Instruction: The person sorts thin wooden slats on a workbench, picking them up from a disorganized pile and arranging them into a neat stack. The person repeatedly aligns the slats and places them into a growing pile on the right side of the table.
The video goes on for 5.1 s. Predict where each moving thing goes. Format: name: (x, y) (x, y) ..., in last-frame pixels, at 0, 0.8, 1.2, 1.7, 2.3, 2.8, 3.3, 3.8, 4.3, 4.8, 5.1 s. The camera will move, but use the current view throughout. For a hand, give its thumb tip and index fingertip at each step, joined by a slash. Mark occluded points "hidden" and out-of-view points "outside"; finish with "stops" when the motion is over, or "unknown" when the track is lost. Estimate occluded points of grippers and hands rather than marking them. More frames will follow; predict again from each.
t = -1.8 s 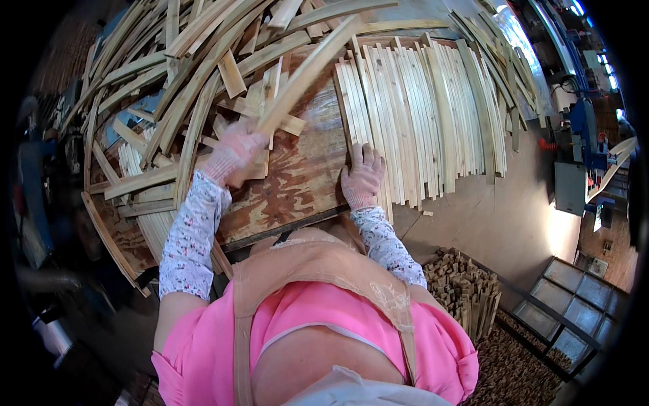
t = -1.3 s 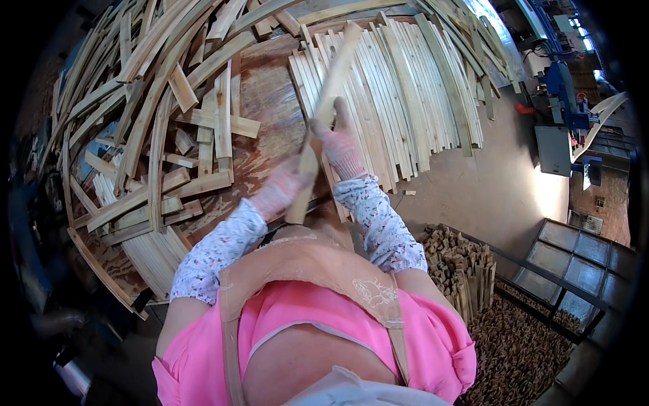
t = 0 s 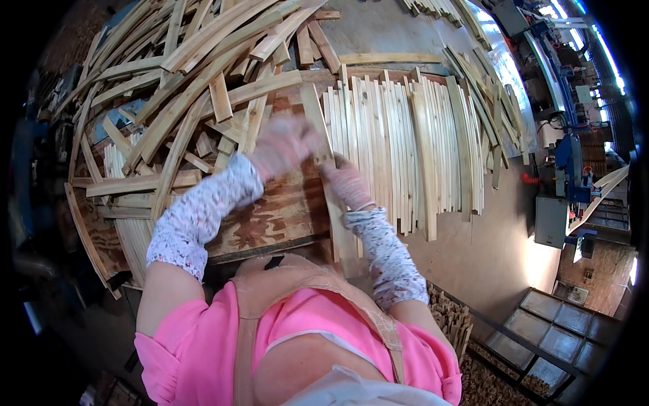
tan wooden slat: (256, 90) (316, 70) (410, 120) (413, 147) (413, 147) (413, 147) (413, 147) (413, 147) (413, 147) (413, 147) hidden
long thin wooden slat: (177, 152) (177, 152) (171, 164) (228, 165) (400, 136) hidden hidden hidden hidden hidden hidden
long yellowish wooden slat: hidden hidden hidden hidden (213, 82) (261, 137) (300, 165) (325, 196) (362, 196) (375, 182) (350, 145)
pale wooden slat: hidden hidden hidden hidden hidden (197, 115) (212, 107) (223, 129) (293, 162) (318, 170) hidden
left hand: (317, 145)/(312, 132) (276, 117)/(292, 116) (213, 154)/(200, 133) (242, 170)/(227, 156) (187, 145)/(174, 121) (261, 182)/(272, 183) (193, 128)/(188, 108) (230, 136)/(225, 129) (299, 182)/(285, 169) (327, 187)/(311, 178) (328, 188)/(320, 172)
right hand: (321, 162)/(323, 155) (320, 130)/(328, 126) (407, 161)/(420, 154) (288, 152)/(287, 143) (434, 195)/(434, 182) (339, 138)/(336, 126) (309, 185)/(315, 171) (375, 185)/(333, 171) (385, 191)/(356, 182) (376, 197)/(365, 193) (358, 201)/(356, 187)

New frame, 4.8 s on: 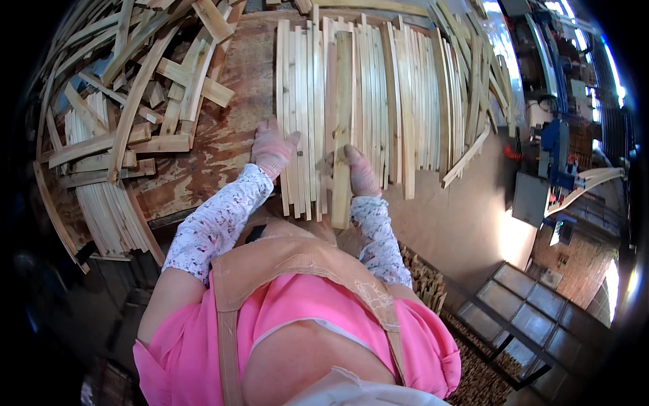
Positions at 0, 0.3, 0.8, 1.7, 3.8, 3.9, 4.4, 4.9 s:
long yellowish wooden slat: (343, 127) (323, 81) (116, 220) (90, 176) (54, 211) stops
small row of aligned slats: (107, 198) (107, 198) (107, 198) (107, 198) (95, 190) (91, 172) stops
left hand: (293, 135)/(276, 125) (292, 135)/(285, 117) (119, 228)/(116, 227) (120, 247)/(123, 248) (103, 187)/(100, 178) (77, 204)/(79, 196) (69, 135)/(57, 141) (63, 148)/(52, 145)
right hand: (346, 148)/(334, 143) (325, 150)/(324, 136) (187, 193)/(169, 174) (125, 198)/(111, 183) (141, 152)/(130, 128) (151, 164)/(135, 142) (125, 134)/(117, 98) (133, 133)/(132, 95)

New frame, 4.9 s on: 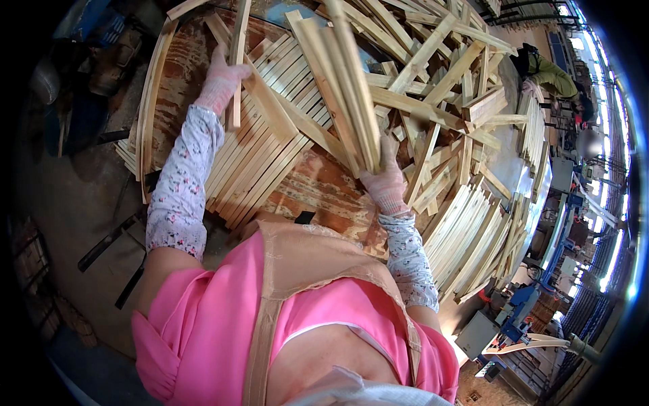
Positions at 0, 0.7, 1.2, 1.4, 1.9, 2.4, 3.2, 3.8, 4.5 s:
bundle of wooden slats: (239, 61) (206, 131) (311, 122) (333, 145) (337, 202) (332, 201) (358, 212) (358, 212) (334, 205)
broad tan wooden slat: hidden hidden hidden hidden hidden (350, 177) (441, 202) (493, 247) hidden
left hand: (248, 69)/(224, 42) (209, 157)/(219, 135) (303, 155)/(290, 124) (322, 185)/(314, 146) (329, 213)/(327, 203) (326, 220)/(305, 202) (411, 254)/(410, 234) (437, 271)/(449, 256) (336, 244)/(313, 224)
right hand: (360, 165)/(382, 135) (345, 130)/(356, 115) (329, 160)/(340, 133) (341, 197)/(362, 164) (345, 245)/(353, 226) (330, 243)/(349, 219) (394, 272)/(414, 258) (478, 256)/(479, 256) (478, 244)/(487, 238)

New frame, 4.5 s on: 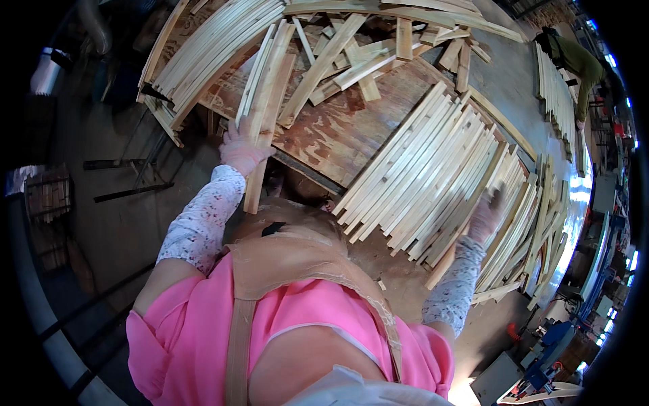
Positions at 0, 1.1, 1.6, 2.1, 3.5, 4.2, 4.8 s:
bundle of wooden slats: (264, 96) (260, 105) (264, 103) (260, 90) (270, 106) (269, 101) (288, 109)
flat knotty wooden slat: (320, 69) (320, 69) (320, 64) (325, 139) hidden hidden hidden
narrow tan wooden slat: hidden hidden hidden hidden hidden (414, 45) (426, 60)
left hand: (267, 147)/(242, 114) (251, 147)/(245, 135) (280, 129)/(257, 98) (285, 130)/(270, 92) (285, 156)/(274, 121) (281, 165)/(270, 127) (269, 184)/(266, 147)
right hand: (483, 191)/(499, 187) (265, 150)/(277, 142) (296, 114)/(324, 102) (317, 229)/(331, 217) (280, 176)/(291, 167) (377, 42)/(379, 50) (402, 58)/(415, 68)

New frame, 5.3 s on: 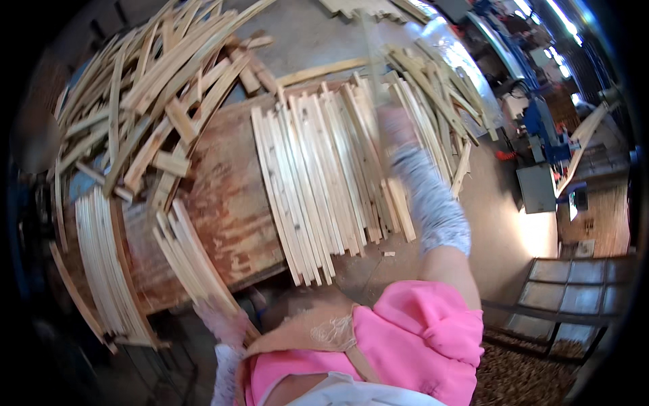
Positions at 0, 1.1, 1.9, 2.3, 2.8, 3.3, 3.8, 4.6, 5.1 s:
bundle of wooden slats: (198, 266) (235, 249) (214, 190) (214, 190) (214, 190) hidden hidden hidden hidden
narrow tan wooden slat: (378, 91) (410, 95) (410, 95) (410, 95) (410, 95) (410, 95) (410, 95) hidden hidden
pair of thin wooden slats: hidden (210, 140) (202, 131) (193, 192) (205, 208) (203, 208) (213, 206) (221, 210) (246, 223)
greenish wide wooden slat: hidden hidden hidden (166, 167) (166, 167) (179, 165) (233, 184) (437, 119) (446, 117)
left hand: (237, 310)/(209, 292) (268, 301)/(247, 275) (208, 178)/(194, 158) (202, 239)/(208, 232) (226, 284)/(219, 261) (176, 199)/(170, 180) (240, 247)/(241, 236) (211, 295)/(200, 271) (322, 260)/(316, 225)
right hand: (377, 107)/(376, 102) (250, 287)/(251, 271) (222, 248)/(227, 221) (205, 208)/(208, 203) (214, 222)/(234, 209) (218, 227)/(239, 205) (241, 226)/(269, 211) (445, 125)/(448, 118) (339, 158)/(354, 140)

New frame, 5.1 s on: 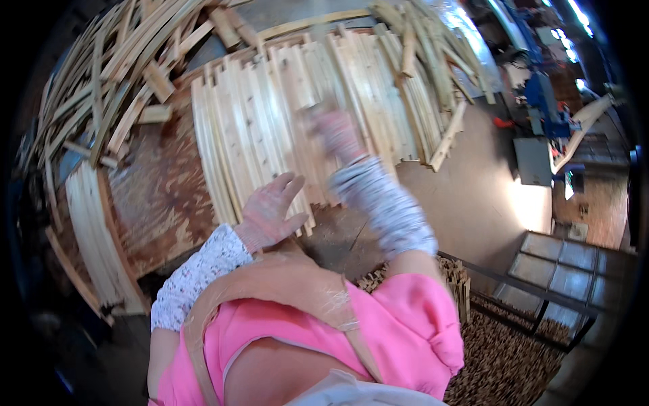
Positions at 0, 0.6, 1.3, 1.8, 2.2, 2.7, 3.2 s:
darker thin wooden slat: hidden hidden (223, 171) (219, 159) (278, 98) (397, 78) (405, 90)
left hand: (298, 209)/(292, 173) (218, 191)/(208, 184) (217, 87)/(204, 71) (202, 85)/(210, 82) (161, 123)/(163, 111) (225, 186)/(207, 170) (225, 179)/(204, 161)
right hand: (314, 103)/(332, 85) (347, 125)/(353, 110) (241, 223)/(239, 206) (226, 171)/(205, 159) (325, 85)/(323, 75) (407, 118)/(416, 115) (411, 121)/(434, 116)

